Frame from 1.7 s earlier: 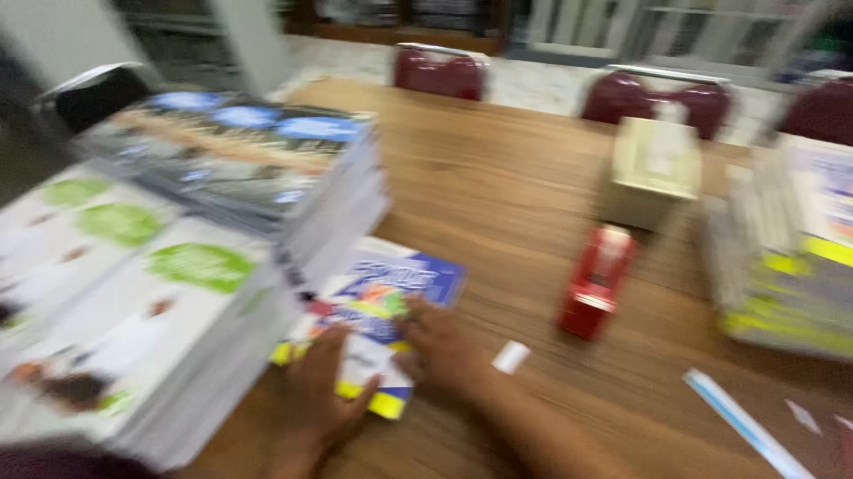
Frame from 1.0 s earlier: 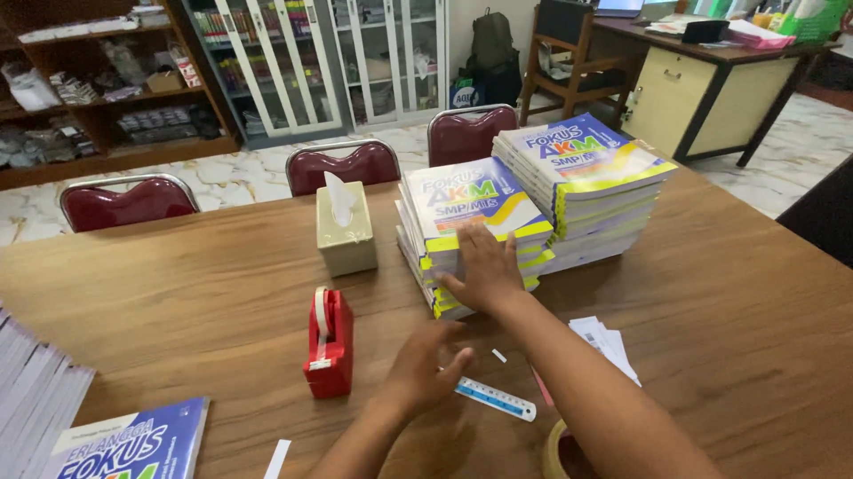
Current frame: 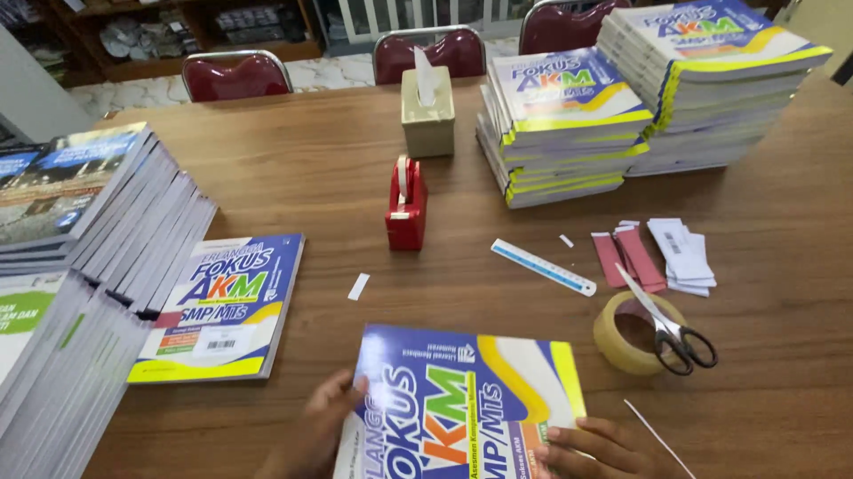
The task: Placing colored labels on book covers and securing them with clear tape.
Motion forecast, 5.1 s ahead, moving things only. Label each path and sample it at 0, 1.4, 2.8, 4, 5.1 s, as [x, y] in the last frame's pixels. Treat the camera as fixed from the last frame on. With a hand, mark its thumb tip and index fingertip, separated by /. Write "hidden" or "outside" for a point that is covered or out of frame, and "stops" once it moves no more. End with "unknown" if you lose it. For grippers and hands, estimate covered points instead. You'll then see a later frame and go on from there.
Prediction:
blue and yellow AKM book: [464, 415] [446, 347] [446, 333] stops
pink paper label strip: hidden hidden [631, 238] [646, 236] [582, 211]
black-handled scissors: [664, 326] [664, 326] [664, 326] [664, 326] [648, 336]
left hand: [361, 383]/[379, 386] [497, 425]/[500, 411] [622, 238]/[623, 220] [644, 226]/[640, 220] [579, 186]/[582, 176]
right hand: [555, 477]/[541, 467] [534, 353]/[520, 330] [649, 268]/[652, 253] [655, 262]/[655, 260] [679, 377]/[664, 332]

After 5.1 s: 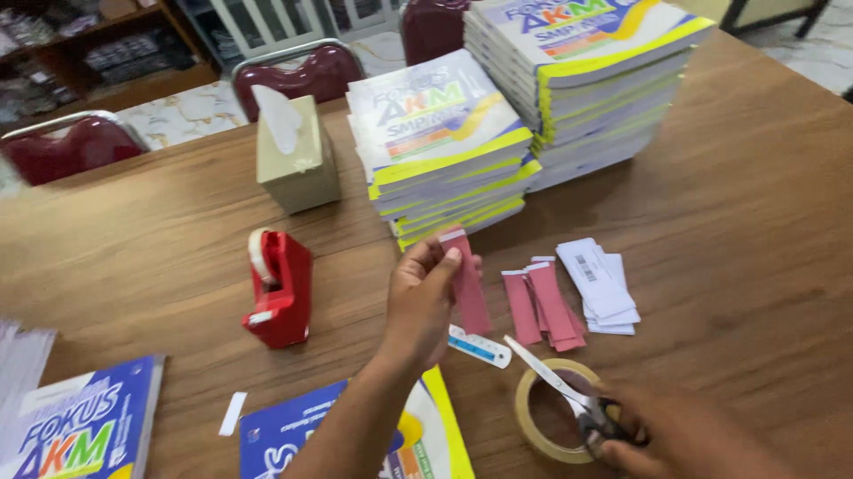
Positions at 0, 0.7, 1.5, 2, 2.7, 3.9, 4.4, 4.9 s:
pink paper label strip: [465, 282] [303, 354] [306, 325] [271, 316] [252, 315] [260, 315] [259, 315] [271, 305]
black-handled scissors: [576, 399] [362, 382] [397, 286] [363, 308] [324, 343] [326, 334] [334, 330] [345, 322]
left hand: [453, 255]/[457, 236] [298, 359]/[296, 304] [195, 345]/[270, 277] [297, 307]/[306, 303] [280, 310]/[285, 301] [287, 310]/[293, 300] [286, 309]/[292, 300] [290, 302]/[307, 307]
right hand: [614, 454]/[592, 392] [371, 418]/[375, 338] [356, 317]/[370, 292] [338, 333]/[338, 315] [292, 375]/[304, 356] [298, 370]/[306, 351] [303, 367]/[315, 351] [311, 357]/[323, 339]

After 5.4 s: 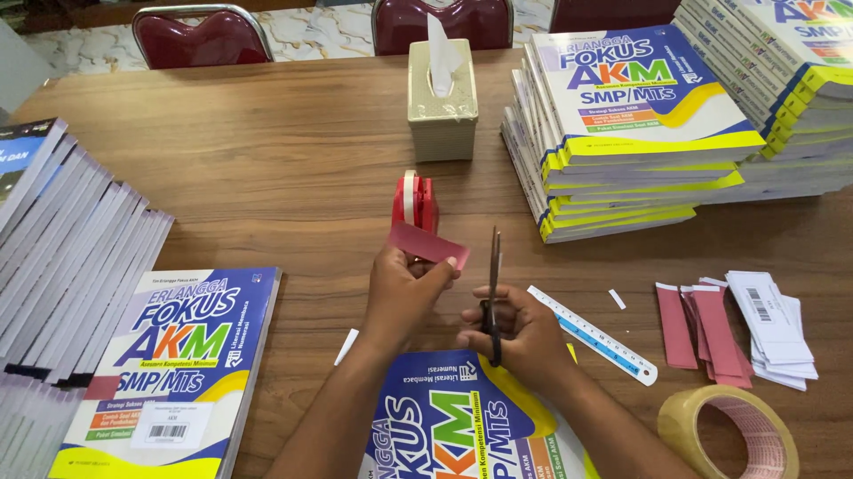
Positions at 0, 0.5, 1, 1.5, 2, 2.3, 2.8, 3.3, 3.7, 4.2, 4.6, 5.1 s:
pink paper label strip: [428, 246] [433, 238] [455, 234] [463, 236] [463, 235] [463, 236] [456, 230] [454, 228] [445, 234] [465, 250] stops
left hand: [448, 265]/[437, 251] [445, 258]/[448, 249] [457, 258]/[459, 258] [466, 260]/[462, 258] [466, 260]/[464, 260] [465, 258]/[462, 262] [459, 255]/[460, 258] [457, 254]/[457, 257] [448, 249]/[451, 252] [466, 260]/[465, 269] stops
right hand: [463, 342]/[479, 292] [466, 342]/[461, 309] [474, 335]/[464, 308] [479, 339]/[462, 313] [479, 340]/[461, 313] [478, 338]/[463, 314] [474, 337]/[464, 317] [469, 338]/[464, 316] [465, 347]/[463, 320] [471, 339]/[462, 311] [470, 337]/[464, 313] [469, 335]/[469, 316]

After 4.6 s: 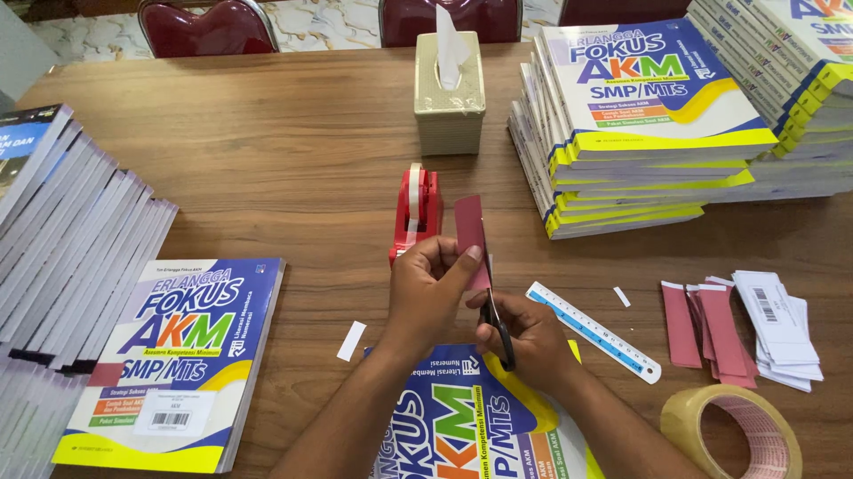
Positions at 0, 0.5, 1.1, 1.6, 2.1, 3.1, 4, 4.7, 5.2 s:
blue and yellow AKM book: [477, 424] [477, 424] [477, 424] [477, 424] [477, 424] [477, 424] [477, 424] [477, 424] [490, 451]
pink paper label strip: [472, 242] [471, 242] [468, 255] [482, 263] [479, 263] [476, 272] [471, 269] [474, 427] [523, 447]
black-handled scissors: [492, 298] [491, 298] [491, 299] [497, 301] [496, 300] [496, 305] [511, 278] [500, 270] [494, 260]
left hand: [472, 254]/[472, 262] [469, 253]/[470, 263] [475, 247]/[473, 258] [483, 260]/[482, 268] [482, 259]/[480, 266] [478, 250]/[475, 260] [471, 246]/[469, 258] [480, 419]/[473, 410] outside/[523, 470]
right hand: [476, 332]/[470, 308] [476, 331]/[475, 311] [478, 328]/[475, 305] [483, 329]/[479, 312] [485, 325]/[481, 308] [479, 330]/[476, 316] [484, 313]/[507, 289] [530, 300]/[529, 303] outside/[556, 455]

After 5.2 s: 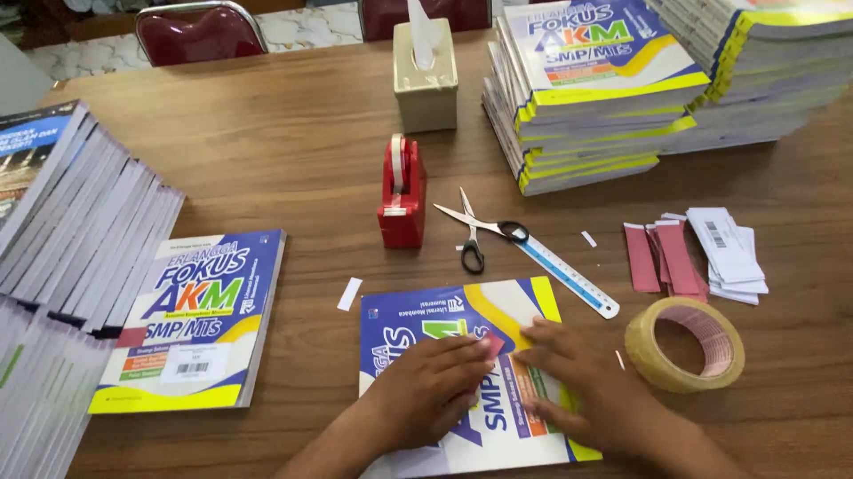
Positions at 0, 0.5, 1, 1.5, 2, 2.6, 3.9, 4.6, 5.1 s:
blue and yellow AKM book: [471, 375] [443, 344] stops
pink paper label strip: [488, 349] [489, 360] [461, 369] [497, 416] [492, 405] [485, 390] [490, 402] [482, 407] [480, 406]
blue and white ruler: [562, 271] [562, 271] [580, 307] [579, 321] [581, 348] [561, 424] [562, 391] [558, 391] [554, 390]
left hand: [473, 398]/[489, 366] [487, 360]/[490, 344] [459, 345]/[479, 332] [493, 423]/[490, 393] [490, 418]/[494, 375] [504, 420]/[490, 383] [495, 420]/[493, 376] [484, 409]/[483, 379] [483, 410]/[482, 375]
right hand: [530, 408]/[519, 361] [543, 326]/[540, 313] [591, 327]/[596, 320] [585, 335]/[596, 323] [605, 358]/[583, 349] [585, 437]/[590, 429] [589, 400]/[573, 396] stops

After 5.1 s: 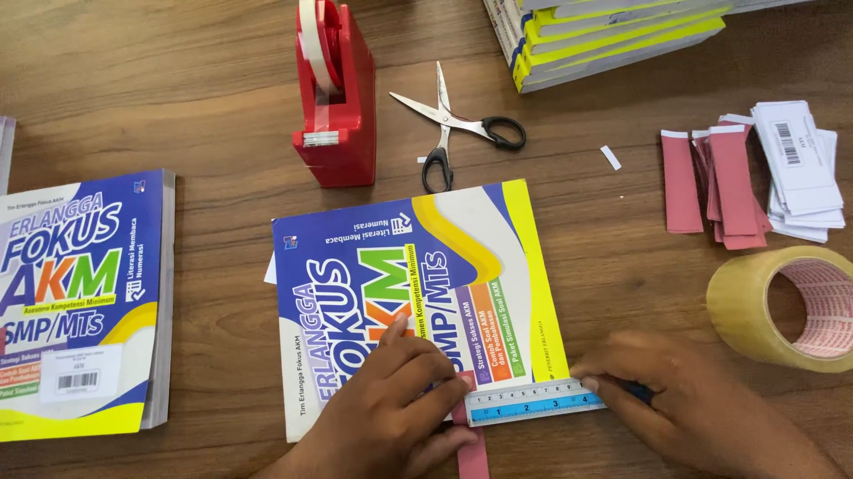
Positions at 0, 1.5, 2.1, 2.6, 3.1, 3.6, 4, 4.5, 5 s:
pink paper label strip: [469, 432] [466, 428] [467, 426] [462, 435] [457, 417] hidden hidden hidden hidden
blue and white ruler: [568, 395] [563, 395] [591, 354] [550, 325] [508, 333] stops
red tape dispenser: [337, 94] [337, 94] [337, 94] [337, 94] [337, 94] [326, 94] [317, 91] [309, 91] [309, 91]
left hand: [472, 435]/[471, 388] [474, 440]/[469, 388] [476, 437]/[470, 389] [470, 450]/[465, 393] [444, 410]/[457, 391] [450, 366]/[447, 364] [450, 367]/[447, 358] [453, 394]/[464, 384] [452, 398]/[460, 391]
right hand: [605, 391]/[584, 379] [603, 393]/[581, 381] [628, 352]/[618, 342] [585, 327]/[585, 307] [362, 218]/[358, 138] [362, 149]/[335, 106] [335, 87]/[345, 103] [340, 103]/[340, 104] [360, 117]/[364, 80]

